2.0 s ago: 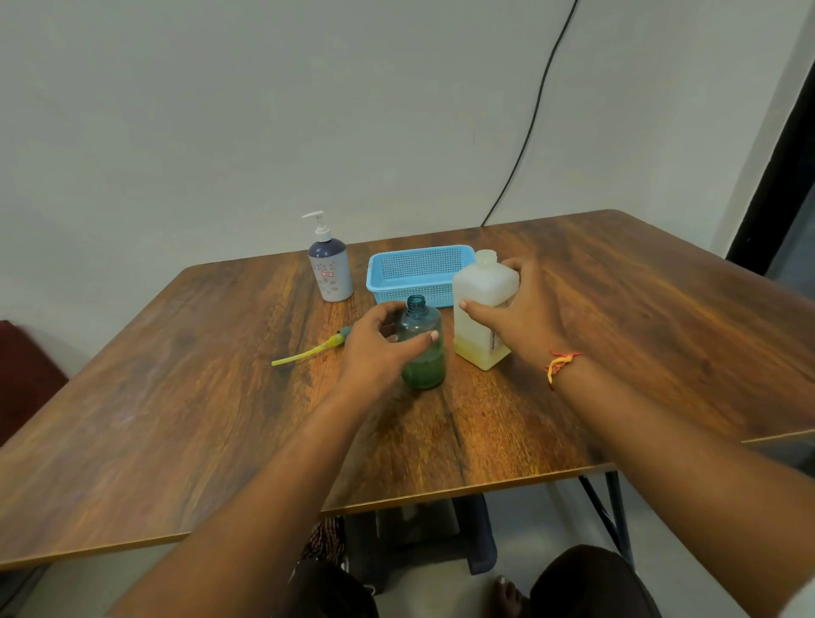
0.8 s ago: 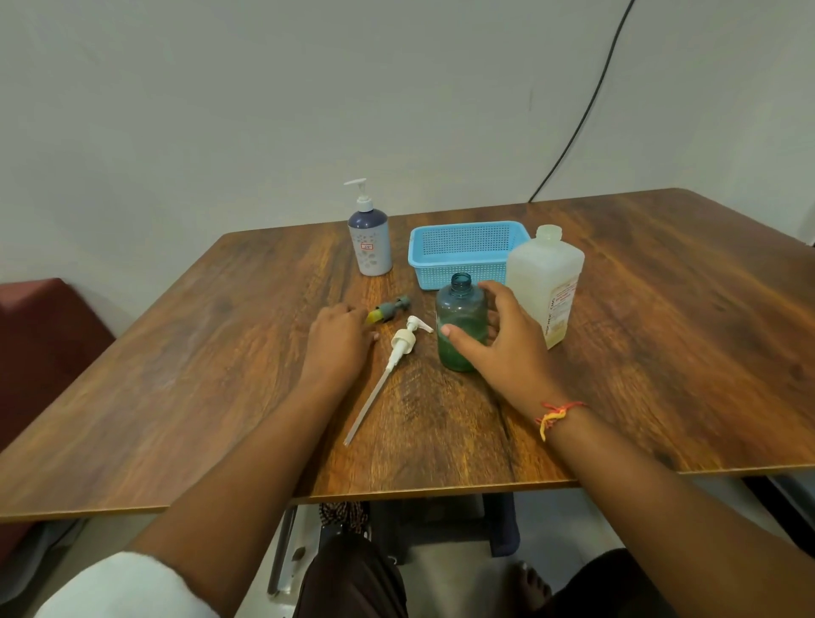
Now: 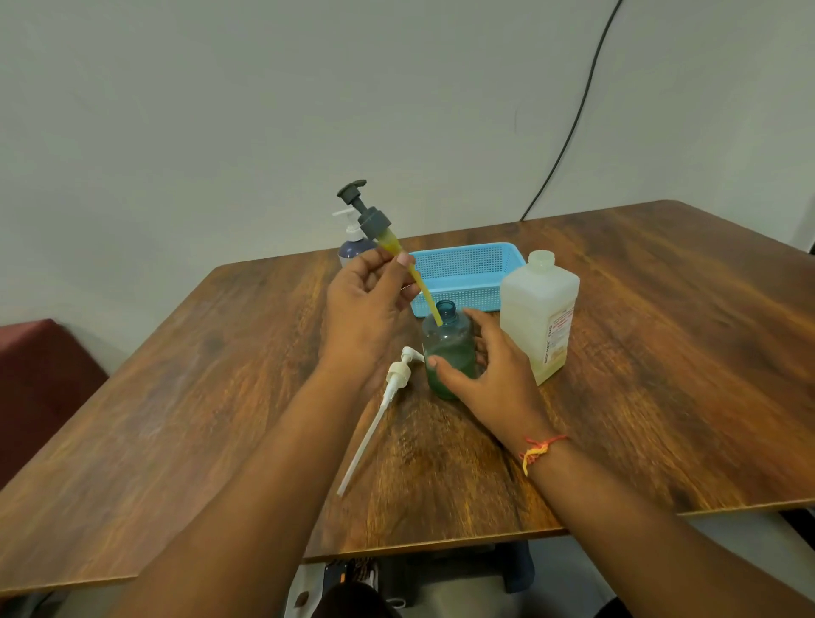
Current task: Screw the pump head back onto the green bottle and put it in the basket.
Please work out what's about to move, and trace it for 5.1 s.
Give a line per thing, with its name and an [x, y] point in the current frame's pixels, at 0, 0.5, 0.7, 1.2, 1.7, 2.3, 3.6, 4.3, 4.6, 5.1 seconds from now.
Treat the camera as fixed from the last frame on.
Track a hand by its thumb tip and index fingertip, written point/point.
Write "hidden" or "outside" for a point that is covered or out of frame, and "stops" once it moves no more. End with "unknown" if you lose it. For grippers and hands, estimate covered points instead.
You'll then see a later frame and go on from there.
green bottle: [450, 352] [450, 350] [452, 351] [451, 351] [452, 351] [454, 352] [456, 350] [454, 351] [455, 349] [448, 305]
dark pump head with yellow tube: [379, 229] [405, 219] [429, 256] [447, 297] [440, 287] [441, 286] [443, 294] [442, 295] [443, 294] [456, 252]
left hand: [405, 258]/[410, 255] [420, 252]/[427, 245] [437, 288]/[440, 278] [445, 280]/[440, 278] [448, 307]/[440, 287] [453, 307]/[436, 300] [462, 315]/[428, 273] [448, 313]/[428, 273] [447, 312]/[440, 274] [400, 304]/[385, 285]
right hand: [431, 358]/[462, 308] [434, 357]/[461, 308] [435, 357]/[461, 308] [435, 359]/[461, 307] [434, 358]/[458, 305] [438, 359]/[459, 305] [440, 357]/[461, 307] [433, 359]/[461, 310] [435, 359]/[462, 309] [429, 307]/[457, 261]

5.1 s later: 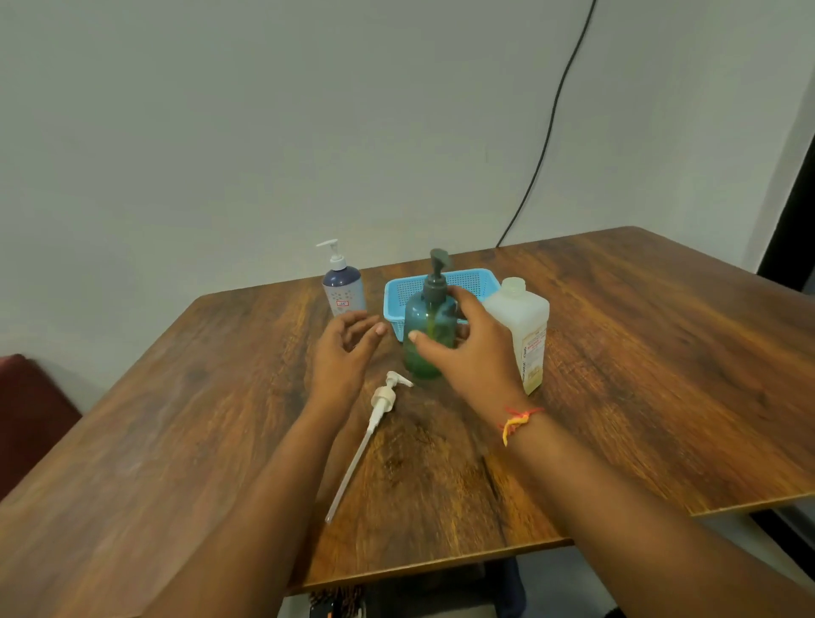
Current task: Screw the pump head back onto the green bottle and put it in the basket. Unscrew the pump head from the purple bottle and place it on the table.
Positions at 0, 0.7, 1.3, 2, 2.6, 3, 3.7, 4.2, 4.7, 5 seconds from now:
green bottle: [429, 331] [406, 286] [402, 294] [407, 283] stops
dark pump head with yellow tube: [436, 282] [408, 244] [403, 251] stops
purple bottle with white label: [344, 293] [344, 293] [344, 293] [341, 302] [351, 307] [410, 356] [438, 378] stops
small white pump head: [336, 259] [336, 259] [336, 259] [335, 260] [353, 263] [402, 294] [430, 321] stops
left hand: [383, 331]/[369, 313] [357, 335]/[331, 317] [350, 336]/[325, 323] [348, 336]/[325, 328] [322, 330]/[330, 331] [361, 306]/[381, 310] [432, 329]/[432, 311] [436, 325]/[433, 318] [451, 320]/[437, 316] [436, 330]/[413, 321]
right hand: [412, 334]/[437, 290] [386, 278]/[413, 256] [378, 271]/[411, 248] [320, 297]/[347, 272] [334, 306]/[353, 268] [391, 345]/[415, 303] [422, 375]/[439, 329] stops

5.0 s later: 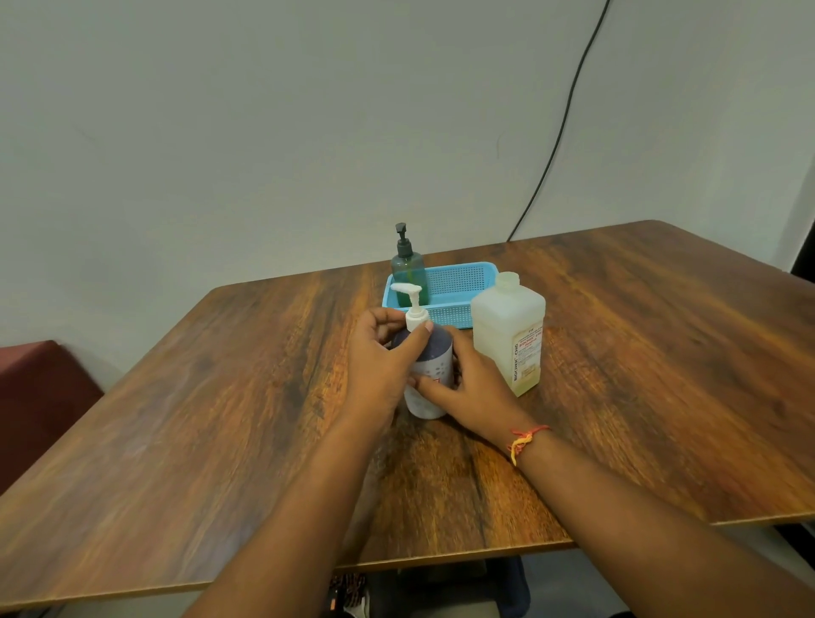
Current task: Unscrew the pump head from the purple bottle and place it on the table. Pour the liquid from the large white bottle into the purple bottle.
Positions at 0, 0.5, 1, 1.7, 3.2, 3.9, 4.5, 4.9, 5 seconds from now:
small white pump head: [416, 313] [418, 312] [410, 303] [281, 268] [343, 385] stops
large white bottle: [508, 334] [508, 334] [508, 334] [508, 334] [508, 334] [506, 325] [485, 303] [473, 301] [471, 301]
left hand: [425, 324]/[404, 315] [424, 324]/[405, 317] [420, 306]/[425, 308] [277, 253]/[293, 269] [447, 372]/[409, 318] [447, 363]/[415, 322] stops
right hand: [409, 375]/[427, 325] [411, 375]/[430, 322] [410, 374]/[429, 326] [410, 377]/[426, 328] [495, 325]/[563, 273] [483, 342]/[506, 283] [473, 334]/[469, 271] [467, 330]/[457, 270] [470, 329]/[456, 269]

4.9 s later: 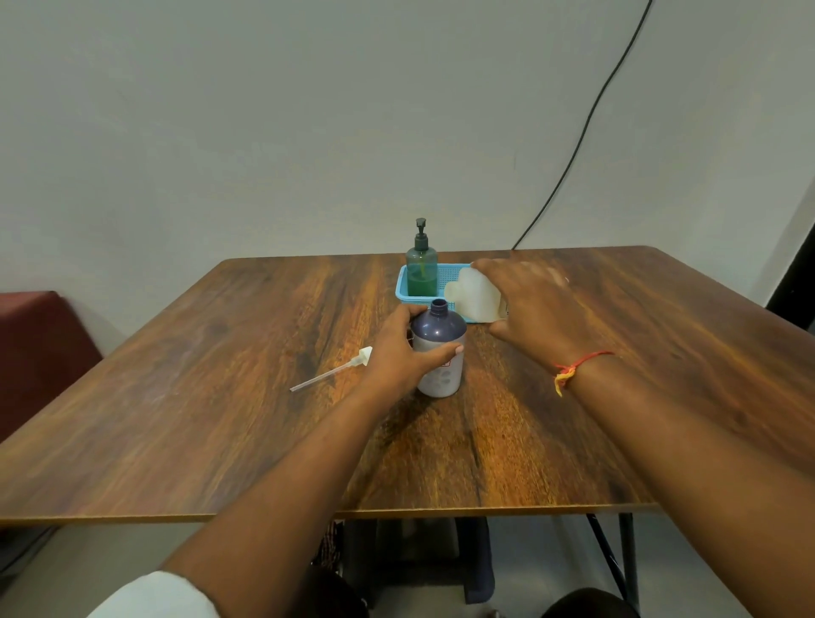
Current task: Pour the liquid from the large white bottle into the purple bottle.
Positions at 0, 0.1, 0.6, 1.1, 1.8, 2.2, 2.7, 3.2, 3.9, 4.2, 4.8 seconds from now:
right hand: [479, 320]/[478, 264] [482, 319]/[476, 263] [484, 314]/[471, 256] [494, 305]/[470, 253] [492, 295]/[469, 253] [492, 295]/[468, 252] [489, 293]/[468, 252] stops

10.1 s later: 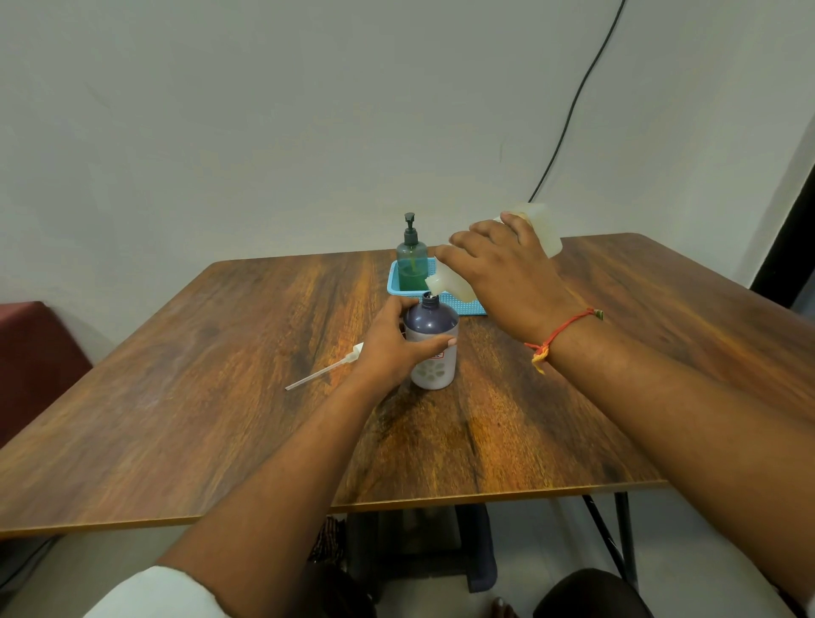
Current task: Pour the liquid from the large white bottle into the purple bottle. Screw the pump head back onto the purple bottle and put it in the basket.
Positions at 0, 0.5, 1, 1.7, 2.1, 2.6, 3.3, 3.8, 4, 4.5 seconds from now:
large white bottle: [490, 257] [491, 254] [490, 252] [488, 248] [487, 246] [487, 241] [489, 238] [495, 261] [485, 282] [513, 338]
left hand: [453, 340]/[425, 300] [453, 340]/[425, 299] [454, 341]/[427, 301] [454, 340]/[425, 300] [454, 341]/[426, 302] [454, 340]/[426, 300] [454, 340]/[426, 300] [455, 341]/[428, 301] [454, 341]/[425, 301] [351, 347]/[345, 334]
right hand: [474, 273]/[447, 243] [474, 270]/[445, 243] [468, 270]/[440, 244] [469, 269]/[436, 242] [470, 267]/[434, 243] [467, 261]/[433, 244] [467, 263]/[436, 250] [474, 271]/[446, 246] [469, 298]/[455, 250] [495, 332]/[540, 295]

